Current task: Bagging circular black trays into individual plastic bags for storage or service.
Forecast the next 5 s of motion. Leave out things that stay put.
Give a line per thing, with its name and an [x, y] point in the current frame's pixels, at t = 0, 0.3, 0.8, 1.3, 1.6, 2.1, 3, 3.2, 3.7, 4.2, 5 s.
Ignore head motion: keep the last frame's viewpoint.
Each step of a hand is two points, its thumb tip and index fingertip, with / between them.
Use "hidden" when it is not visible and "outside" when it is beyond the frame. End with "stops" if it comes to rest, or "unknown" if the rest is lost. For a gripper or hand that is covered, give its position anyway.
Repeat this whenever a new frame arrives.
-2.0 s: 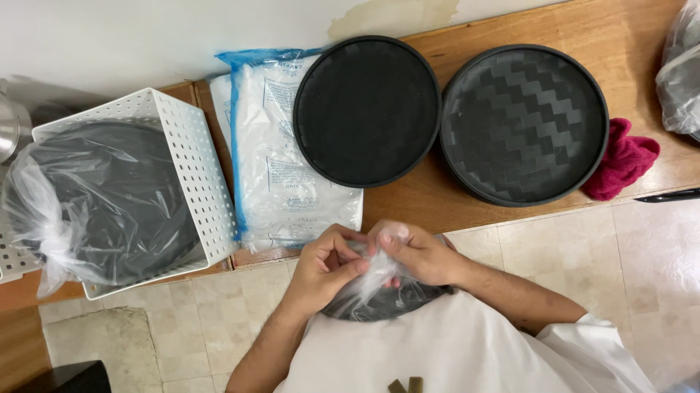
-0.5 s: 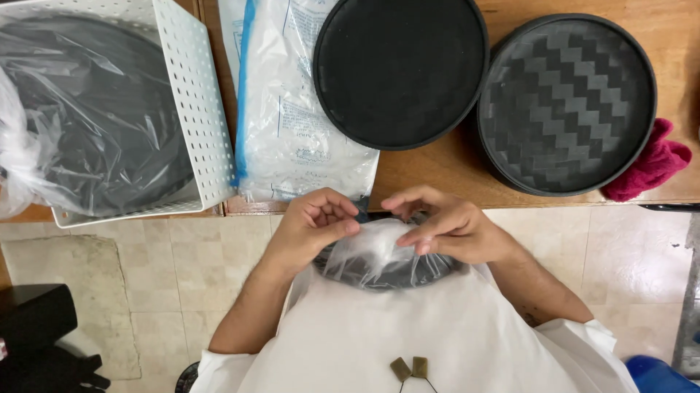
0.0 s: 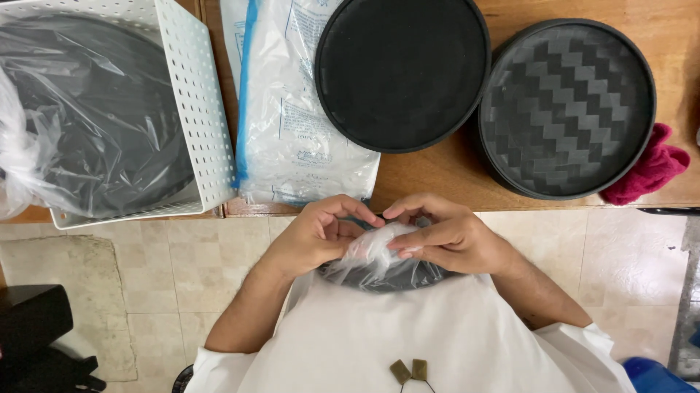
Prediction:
black round tray in knotted clear bag: [385, 260] [386, 256] [386, 261] [344, 196] [285, 159] [50, 120] [89, 116] stops
clear plastic bag: hidden hidden hidden hidden hidden hidden hidden hidden hidden [298, 205] [408, 290]
left hand: [367, 249]/[374, 218] [356, 237]/[369, 216] [321, 259]/[356, 238] [360, 273]/[337, 257] [251, 277]/[205, 225] [112, 326]/[32, 307] [269, 226]/[280, 222] [282, 210]/[282, 196] [286, 201]/[287, 189] [285, 192]/[289, 189] [251, 176]/[258, 196]
right hand: [400, 255]/[390, 246] [430, 265]/[417, 262] [434, 293]/[397, 267] [430, 227]/[410, 190] [329, 209]/[330, 150] [36, 212]/outside [308, 215]/[306, 202] [305, 201]/[307, 191] [293, 211]/[290, 208] [305, 214]/[302, 211] [637, 372]/[575, 343]

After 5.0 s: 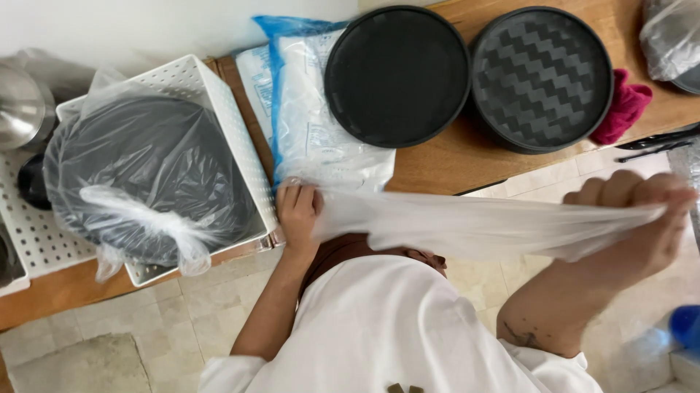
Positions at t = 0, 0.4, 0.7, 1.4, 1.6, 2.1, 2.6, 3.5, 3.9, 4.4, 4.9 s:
clear plastic bag: [481, 224] [490, 211] [481, 204] [482, 228] [475, 237] [464, 270] [441, 260] [417, 199] [416, 201] [403, 184] [399, 184]
left hand: [302, 188]/[312, 204] [330, 199]/[343, 173] [405, 218]/[405, 170] [444, 222]/[435, 206] [433, 219]/[430, 215] [370, 207]/[386, 174] [395, 249]/[395, 249] [405, 215]/[404, 218] [369, 184]/[389, 168] [343, 166]/[359, 154] [355, 161]/[359, 146]
right hand: [694, 195]/[636, 207] [592, 181]/[635, 140] [513, 196]/[560, 122] [491, 227]/[522, 157] [488, 240]/[517, 173] [516, 269]/[537, 223] [471, 295]/[481, 255] [446, 185]/[462, 189] [449, 210]/[443, 180] [460, 158]/[461, 159] [434, 123]/[429, 135]

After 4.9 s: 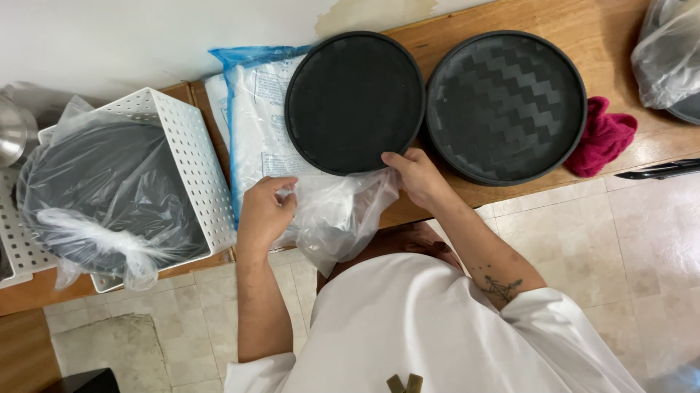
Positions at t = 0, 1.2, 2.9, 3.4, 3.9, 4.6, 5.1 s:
black round tray: [354, 103] [369, 232] hidden hidden [337, 250] [360, 273] [372, 273]
clear plastic bag: [341, 216] [326, 257] hidden hidden [330, 252] [382, 279] [395, 268]
black round tray: [505, 106] [505, 106] [496, 97] [346, 131] [350, 124] stops
left hand: [291, 195]/[297, 180] [290, 185]/[322, 176] unknown
right hand: [384, 156]/[381, 166] [440, 277]/[428, 272] [460, 158]/[471, 160] [363, 225]/[362, 209] [426, 290]/[426, 259] [418, 287]/[396, 273] [450, 305]/[432, 268]

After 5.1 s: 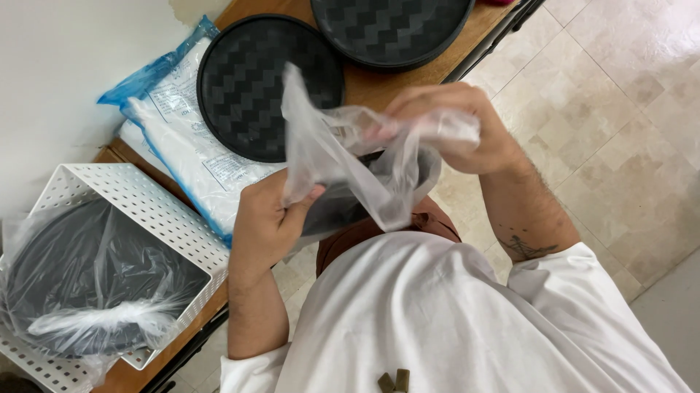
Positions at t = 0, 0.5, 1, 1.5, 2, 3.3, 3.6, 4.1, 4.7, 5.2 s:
black round tray: [355, 196] [342, 170] [340, 186] [315, 181] [332, 182] [345, 208] [352, 205] [347, 202] [344, 210] [335, 211]
clear plastic bag: [355, 164] [313, 124] [325, 165] [337, 207] [336, 137] [336, 197] [349, 201] [338, 198] [338, 204] [331, 211]
left hand: [311, 186]/[312, 194] [254, 176]/[275, 188] [295, 223]/[301, 208] [252, 260]/[286, 248] [282, 217]/[223, 157] [280, 161]/[296, 194] [303, 183]/[325, 157] [302, 199]/[293, 211] [307, 202]/[297, 211] [292, 253]/[282, 255]
right hand: [410, 151]/[380, 135] [381, 135]/[374, 135] [396, 173]/[389, 167] [398, 146]/[388, 147] [421, 121]/[403, 97] [324, 156]/[313, 160] [328, 170]/[326, 181] [322, 147]/[316, 165] [340, 199]/[338, 184] [356, 182]/[356, 190]

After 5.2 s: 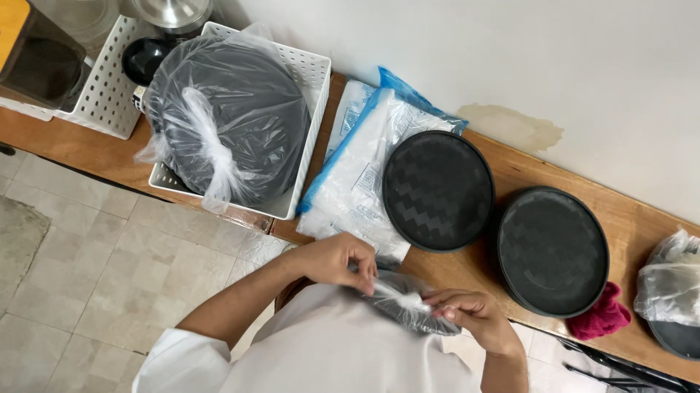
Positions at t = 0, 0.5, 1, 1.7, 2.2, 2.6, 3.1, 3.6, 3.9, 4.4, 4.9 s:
black round tray: [407, 306] [423, 291] [418, 184] [238, 115] [228, 114] stops
clear plastic bag: [407, 302] [417, 280] [407, 177] [221, 111] [216, 116] stops
clear plastic bag: hidden hidden hidden hidden hidden hidden [347, 243] [362, 256] [361, 270] [482, 348] [474, 316]
left hand: [372, 296]/[362, 286] [384, 264]/[408, 245] [380, 244]/[368, 180] [167, 199]/[110, 163] [287, 259]/[281, 262] [334, 247]/[340, 232] [331, 235]/[339, 229] [344, 244]/[351, 241] [338, 221]/[335, 226] [321, 233]/[326, 231] [399, 307]/[419, 295]
right hand: [444, 314]/[434, 315] [461, 318]/[455, 291] [485, 239]/[486, 204] [175, 187]/[175, 134] [306, 248]/[310, 246] [344, 245]/[354, 226] [354, 248]/[354, 250] [372, 267]/[371, 256] [389, 297]/[383, 295] [628, 360]/[629, 341] [517, 317]/[531, 300]

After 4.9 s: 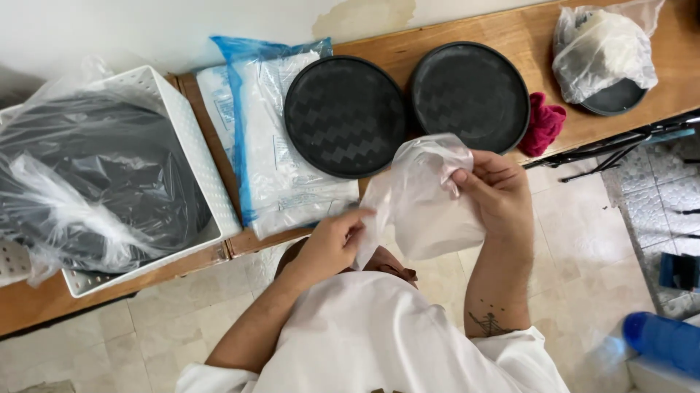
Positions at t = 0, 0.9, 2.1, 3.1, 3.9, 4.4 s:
black round tray: [345, 117] [345, 117] [349, 118] [350, 161] [315, 221] [301, 236]
black round tray: [470, 98] [470, 98] [470, 98] [470, 98] [438, 93] [503, 69]
clear plastic bag: [424, 199] [402, 229] [365, 203] [360, 226] [265, 277] [250, 289]
left hand: [365, 236]/[374, 214] [373, 231]/[366, 227] [317, 227]/[336, 215] [304, 197]/[302, 189] [259, 210]/[257, 216] [250, 228]/[244, 217]
right hand: [455, 174]/[459, 153] [424, 224]/[433, 213] [390, 153]/[397, 170] [423, 208]/[414, 196] [416, 141]/[416, 137] [486, 115]/[483, 118]

